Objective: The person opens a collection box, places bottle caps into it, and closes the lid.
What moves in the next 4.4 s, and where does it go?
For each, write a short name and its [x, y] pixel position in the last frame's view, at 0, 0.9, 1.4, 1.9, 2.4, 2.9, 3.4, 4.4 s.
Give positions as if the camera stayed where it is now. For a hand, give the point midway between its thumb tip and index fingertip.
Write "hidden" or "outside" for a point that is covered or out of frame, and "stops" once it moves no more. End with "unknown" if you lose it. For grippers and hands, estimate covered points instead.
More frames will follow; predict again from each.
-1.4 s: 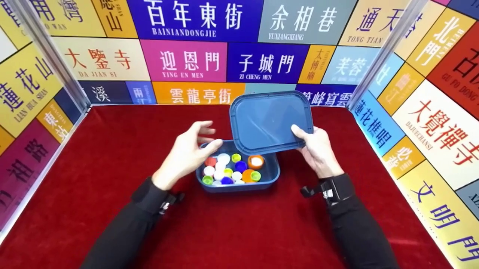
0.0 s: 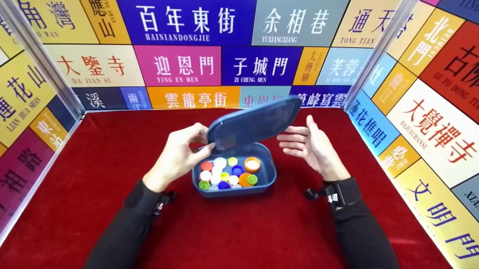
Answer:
blue plastic box lid: [253, 124] [253, 146] [241, 148] [235, 157] [234, 164] stops
left hand: [218, 140] [214, 135] [205, 139] [202, 151] [201, 157] [203, 160] [204, 161] [237, 158]
right hand: [298, 120] [288, 133] [278, 133] [271, 144] [270, 150] [270, 153] [270, 153] [245, 156]

